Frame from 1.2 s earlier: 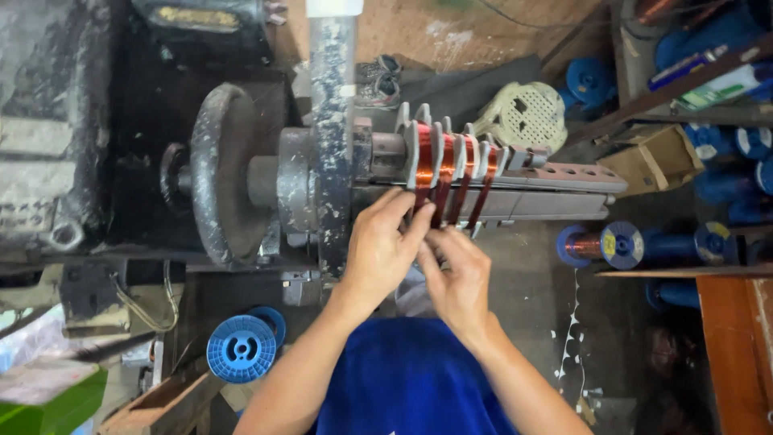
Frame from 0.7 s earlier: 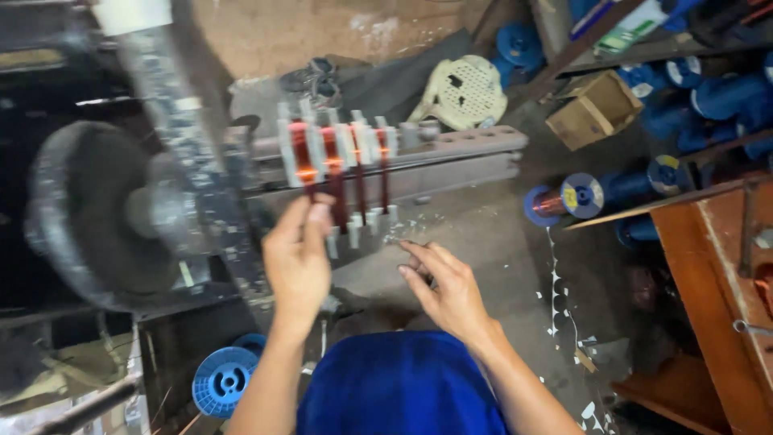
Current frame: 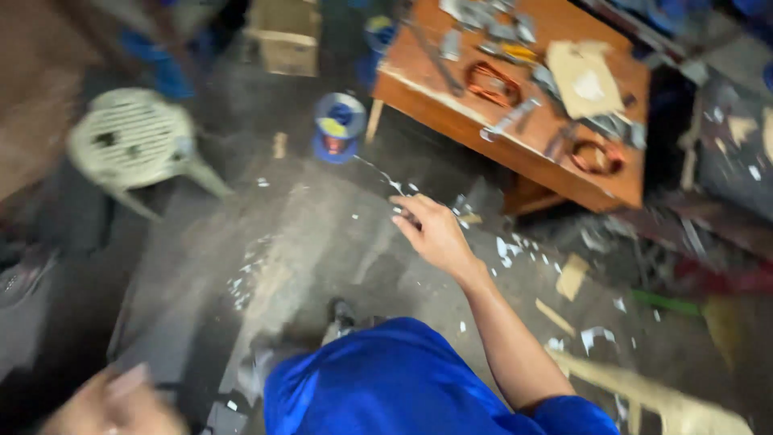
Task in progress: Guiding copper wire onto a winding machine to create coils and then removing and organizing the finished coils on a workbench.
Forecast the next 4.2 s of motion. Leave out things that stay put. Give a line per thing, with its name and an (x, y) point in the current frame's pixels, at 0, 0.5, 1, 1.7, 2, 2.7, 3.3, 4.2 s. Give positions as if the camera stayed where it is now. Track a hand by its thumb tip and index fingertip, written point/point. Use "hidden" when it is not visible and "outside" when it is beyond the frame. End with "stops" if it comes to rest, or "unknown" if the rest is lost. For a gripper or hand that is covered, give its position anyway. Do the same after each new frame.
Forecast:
short thin piece of copper wire: hidden hidden hidden hidden hidden (471, 116) (279, 205) outside
left hand: (275, 343)/(253, 332) (286, 285)/(285, 288) (307, 145)/(309, 150) (316, 228)/(315, 234) (330, 250)/(330, 256) (314, 302)/(316, 305) (168, 313)/(165, 312) outside
right hand: (395, 221)/(389, 203) (469, 149)/(468, 144) (470, 113)/(474, 105) (461, 129)/(469, 113) (474, 121)/(470, 114) (470, 118)/(472, 117) (288, 207)/(277, 206) outside

